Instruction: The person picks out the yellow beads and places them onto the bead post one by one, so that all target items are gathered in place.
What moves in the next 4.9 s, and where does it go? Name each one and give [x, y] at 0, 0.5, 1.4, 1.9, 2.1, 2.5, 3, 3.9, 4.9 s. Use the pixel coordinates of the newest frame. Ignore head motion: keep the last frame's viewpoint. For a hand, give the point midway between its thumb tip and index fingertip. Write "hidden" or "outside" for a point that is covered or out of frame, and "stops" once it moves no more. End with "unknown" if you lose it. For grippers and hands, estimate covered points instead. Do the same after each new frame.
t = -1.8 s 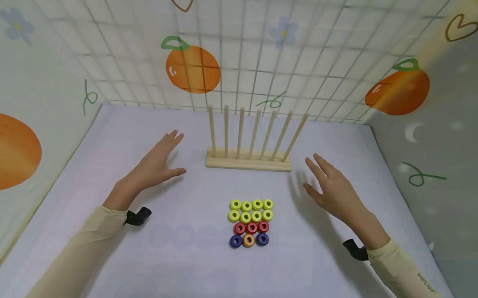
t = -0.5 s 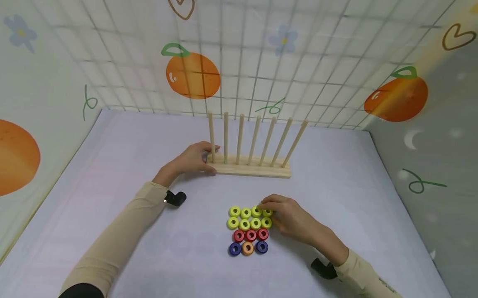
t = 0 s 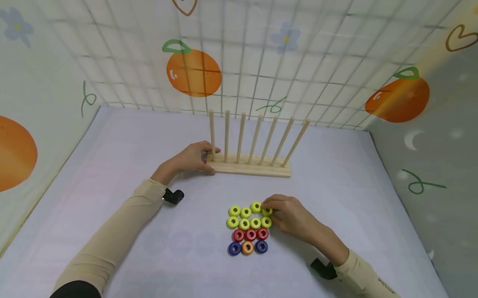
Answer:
yellow bead: [267, 211] [269, 210] [273, 199] [274, 189] [272, 185] [267, 178] [260, 173] [249, 156] [236, 136]
right hand: [263, 212] [265, 212] [269, 202] [269, 191] [267, 187] [261, 181] [254, 175] [243, 158] [228, 138]

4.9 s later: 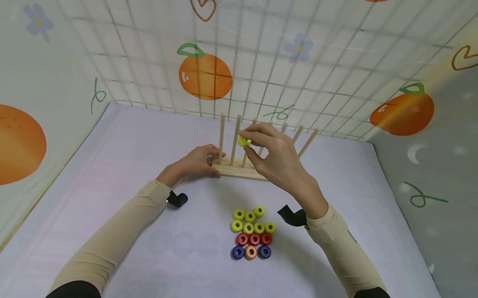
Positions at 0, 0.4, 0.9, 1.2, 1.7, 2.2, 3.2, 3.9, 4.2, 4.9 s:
yellow bead: [244, 140] [242, 132] [239, 123] [239, 117] [238, 122] [232, 164] stops
right hand: [241, 142] [239, 132] [237, 122] [236, 116] [237, 116] [239, 123] [254, 173] [255, 205] [256, 209] [254, 214]

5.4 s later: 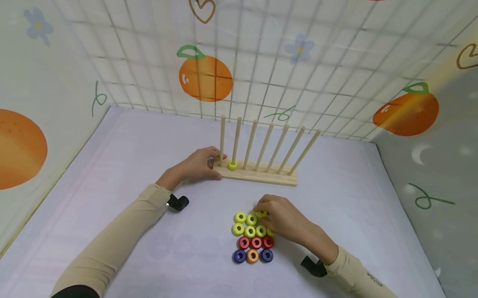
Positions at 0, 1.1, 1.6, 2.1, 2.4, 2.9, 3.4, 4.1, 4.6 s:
yellow bead: [261, 214] [265, 198] [266, 193] [262, 188] [260, 186] [253, 179] [251, 169] [247, 155] [244, 147]
right hand: [256, 216] [259, 199] [260, 194] [259, 189] [256, 186] [248, 179] [247, 167] [244, 154] [241, 145]

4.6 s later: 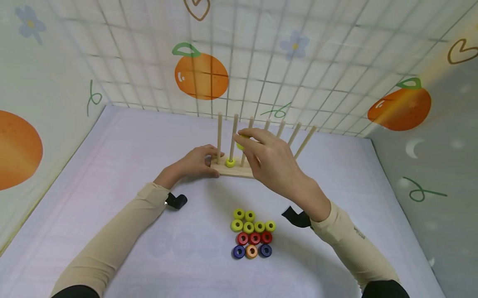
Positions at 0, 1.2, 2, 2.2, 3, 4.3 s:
yellow bead: [241, 145] [234, 126] [234, 116] [234, 116] [231, 159] [231, 159]
right hand: [238, 143] [231, 123] [230, 113] [230, 114] [238, 130] [268, 205]

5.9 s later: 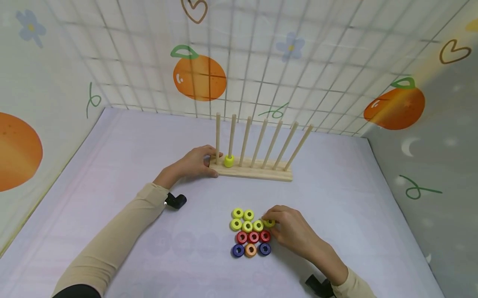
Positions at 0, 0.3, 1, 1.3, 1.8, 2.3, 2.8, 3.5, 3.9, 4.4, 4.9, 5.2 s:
yellow bead: [270, 223] [270, 221] [270, 216] [269, 213] [269, 209] [268, 202] [265, 197] [261, 187] [257, 181] [251, 175] [246, 170] [247, 161]
right hand: [264, 225] [265, 223] [266, 216] [265, 214] [265, 208] [264, 202] [261, 197] [257, 187] [253, 181] [247, 175] [243, 169] [245, 160]

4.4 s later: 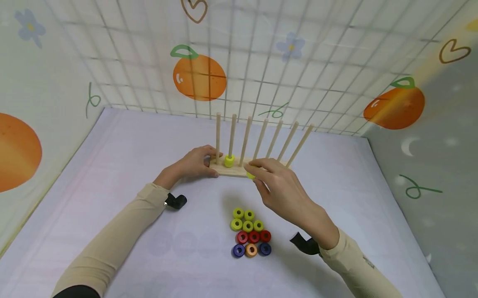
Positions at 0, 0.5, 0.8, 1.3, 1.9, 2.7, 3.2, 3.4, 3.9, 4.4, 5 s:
yellow bead: [251, 175] [246, 170] [247, 161] [245, 152] [240, 139] [235, 126] [229, 121] [227, 118] [227, 117] [225, 149] [225, 149]
right hand: [247, 174] [243, 169] [245, 160] [244, 151] [240, 139] [235, 127] [232, 119] [230, 116] [229, 116] [228, 118] [235, 137]

